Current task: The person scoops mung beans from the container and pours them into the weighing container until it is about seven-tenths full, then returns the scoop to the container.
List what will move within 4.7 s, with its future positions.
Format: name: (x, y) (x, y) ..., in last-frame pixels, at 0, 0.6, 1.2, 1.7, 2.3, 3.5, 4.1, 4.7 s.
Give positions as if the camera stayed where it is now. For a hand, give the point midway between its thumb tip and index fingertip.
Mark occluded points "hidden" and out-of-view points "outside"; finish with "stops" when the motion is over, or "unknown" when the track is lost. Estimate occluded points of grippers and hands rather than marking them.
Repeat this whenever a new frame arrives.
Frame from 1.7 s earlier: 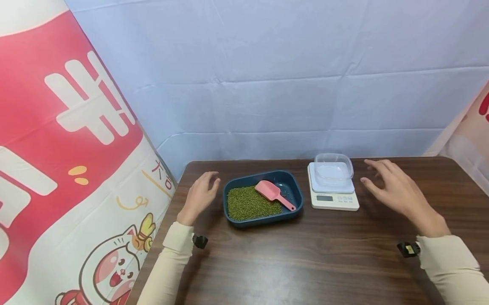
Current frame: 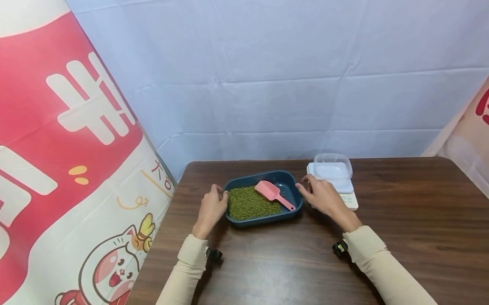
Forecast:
dark blue tray of mung beans: (263, 198) (263, 199) (264, 200) (269, 204) (274, 211) (283, 219) stops
pink plastic scoop: (271, 192) (271, 192) (271, 192) (271, 192) (271, 192) (271, 192) (271, 192) (293, 214)
left hand: (232, 192) (231, 198) (233, 200) (236, 203) (241, 207) (247, 212) stops
right hand: (305, 184) (305, 192) (307, 195) (313, 202) (321, 210) (332, 222) (320, 215) (309, 224)

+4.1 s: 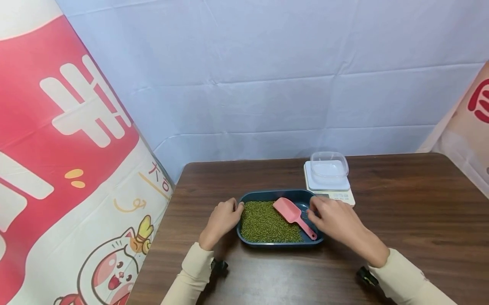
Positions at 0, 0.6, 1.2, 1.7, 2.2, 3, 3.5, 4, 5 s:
pink plastic scoop: (291, 214) (290, 212) (293, 208) (305, 202) (311, 205) (305, 207) (298, 207) (291, 206) (281, 206)
right hand: (318, 214) (307, 222) (309, 210) (320, 205) (323, 206) (316, 206) (309, 205) (304, 204) (292, 205)

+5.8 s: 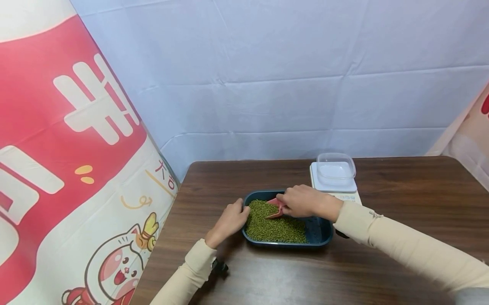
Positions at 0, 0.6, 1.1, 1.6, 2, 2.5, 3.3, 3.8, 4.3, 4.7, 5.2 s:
pink plastic scoop: (277, 207) (272, 207) (267, 207) (266, 208) (266, 208) (266, 208) (269, 206) (272, 205) (278, 203) (283, 201) (291, 198)
right hand: (289, 208) (284, 208) (279, 209) (279, 211) (278, 211) (280, 210) (287, 209) (292, 208) (298, 206) (304, 204) (314, 201)

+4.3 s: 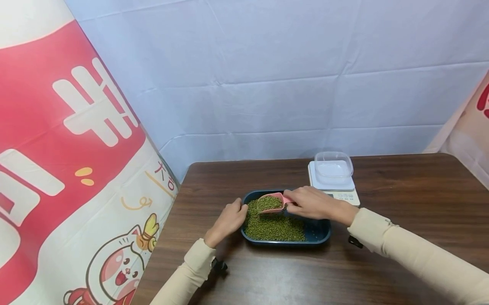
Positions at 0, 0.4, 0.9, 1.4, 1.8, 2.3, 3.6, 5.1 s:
pink plastic scoop: (276, 202) (280, 200) (288, 197) (297, 192) (305, 186) (316, 177) (342, 165) (351, 164)
right hand: (296, 205) (301, 203) (311, 200) (320, 197) (326, 190) (335, 181) (363, 171) (367, 167)

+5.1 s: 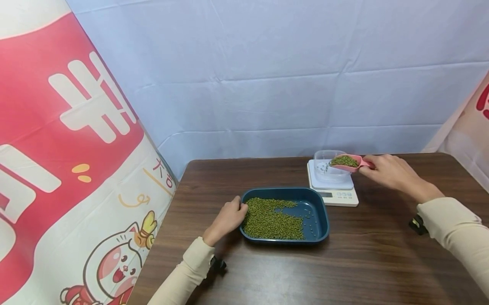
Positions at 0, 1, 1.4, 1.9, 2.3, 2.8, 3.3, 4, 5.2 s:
pink plastic scoop: (350, 163) (353, 163) (354, 163) (355, 162) (355, 162) (356, 162) (356, 161) (355, 161) (337, 171)
right hand: (367, 166) (369, 167) (371, 168) (372, 167) (374, 166) (374, 166) (373, 166) (374, 165) (359, 175)

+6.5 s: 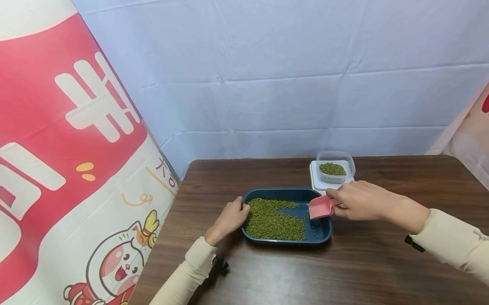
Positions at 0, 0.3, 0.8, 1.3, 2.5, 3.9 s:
pink plastic scoop: (323, 207) (320, 211) (316, 218) (311, 219) (298, 218) (290, 218)
right hand: (339, 208) (334, 211) (328, 217) (324, 217) (310, 217) (302, 218)

